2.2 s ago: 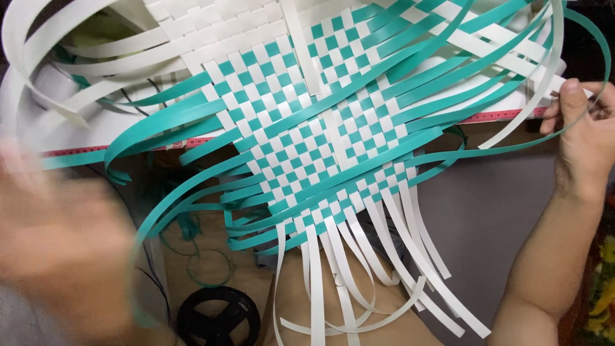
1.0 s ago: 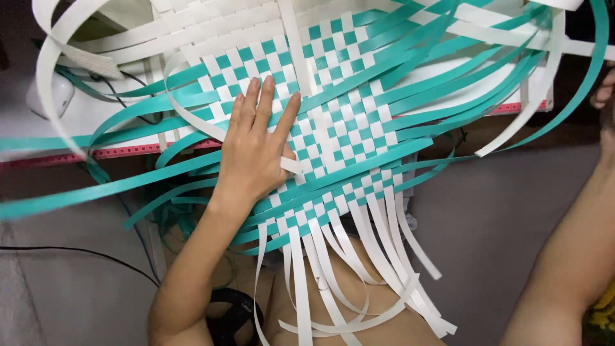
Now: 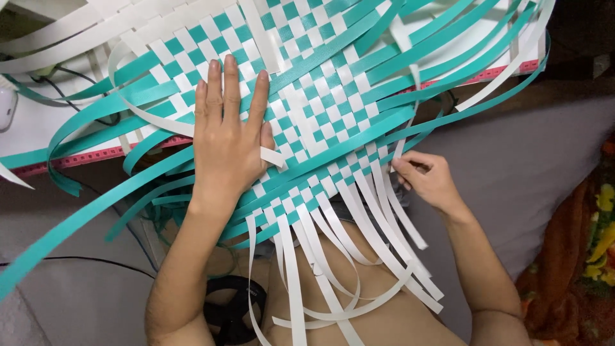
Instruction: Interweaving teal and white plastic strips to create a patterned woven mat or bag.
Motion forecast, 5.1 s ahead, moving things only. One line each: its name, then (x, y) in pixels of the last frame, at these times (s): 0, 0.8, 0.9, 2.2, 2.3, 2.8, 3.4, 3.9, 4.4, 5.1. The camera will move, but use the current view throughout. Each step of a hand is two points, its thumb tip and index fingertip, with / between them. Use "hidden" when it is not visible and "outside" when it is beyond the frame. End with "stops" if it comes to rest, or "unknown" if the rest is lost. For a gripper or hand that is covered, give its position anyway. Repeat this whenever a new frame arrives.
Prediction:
white plastic strip: (415, 82) (387, 85) (387, 86) (409, 78) (412, 78) (438, 72) (438, 14) stops
white plastic strip: (154, 118) (150, 118) (150, 119) (162, 136) (162, 136) (147, 159) (31, 93) stops
white plastic strip: hidden hidden hidden hidden hidden hidden (6, 150) outside (165, 163) (166, 154)
left hand: (265, 116)/(265, 72) (263, 116)/(264, 73) (263, 116)/(263, 73) (220, 208)/(238, 199) (219, 207)/(238, 199) (216, 209)/(215, 204) outside outside (222, 230)/(226, 227) (233, 227)/(237, 220)
right hand: (394, 161)/(392, 173) (384, 158)/(387, 166) (385, 157)/(387, 165) (386, 154)/(386, 165) (388, 154)/(387, 166) (462, 162)/(464, 167) (185, 103)/(162, 45) (195, 83)/(177, 21) (195, 85)/(185, 40) unknown

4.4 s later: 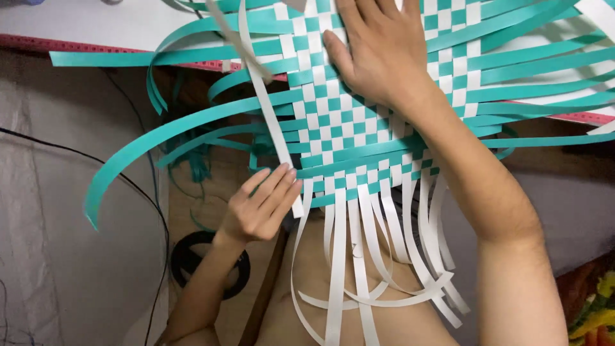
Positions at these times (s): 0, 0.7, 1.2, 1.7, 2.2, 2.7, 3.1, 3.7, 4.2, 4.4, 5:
white plastic strip: (598, 14) (598, 14) outside outside outside (491, 95) (483, 97) (489, 95) (494, 88) (493, 91) (495, 86)
white plastic strip: (264, 101) (262, 93) (251, 91) (228, 80) (222, 68) (234, 65) (242, 79) (221, 86) (210, 91) (189, 86) outside
left hand: (295, 184)/(302, 182) (301, 185)/(308, 179) (312, 208)/(310, 178) (304, 205)/(304, 175) (283, 181)/(296, 177) (305, 192)/(308, 176) (302, 194)/(320, 194) (311, 204)/(313, 189) (243, 183)/(244, 167) (218, 157)/(201, 134) (112, 46)/(111, 22)

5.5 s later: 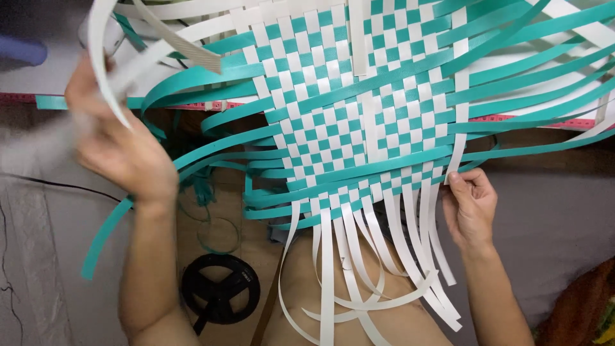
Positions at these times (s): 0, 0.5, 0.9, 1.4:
white plastic strip: (144, 62) (239, 122) (235, 124) (237, 128)
left hand: (108, 103)/(96, 64) (263, 159)/(279, 152) (272, 171)/(258, 165) (287, 203)/(284, 200)

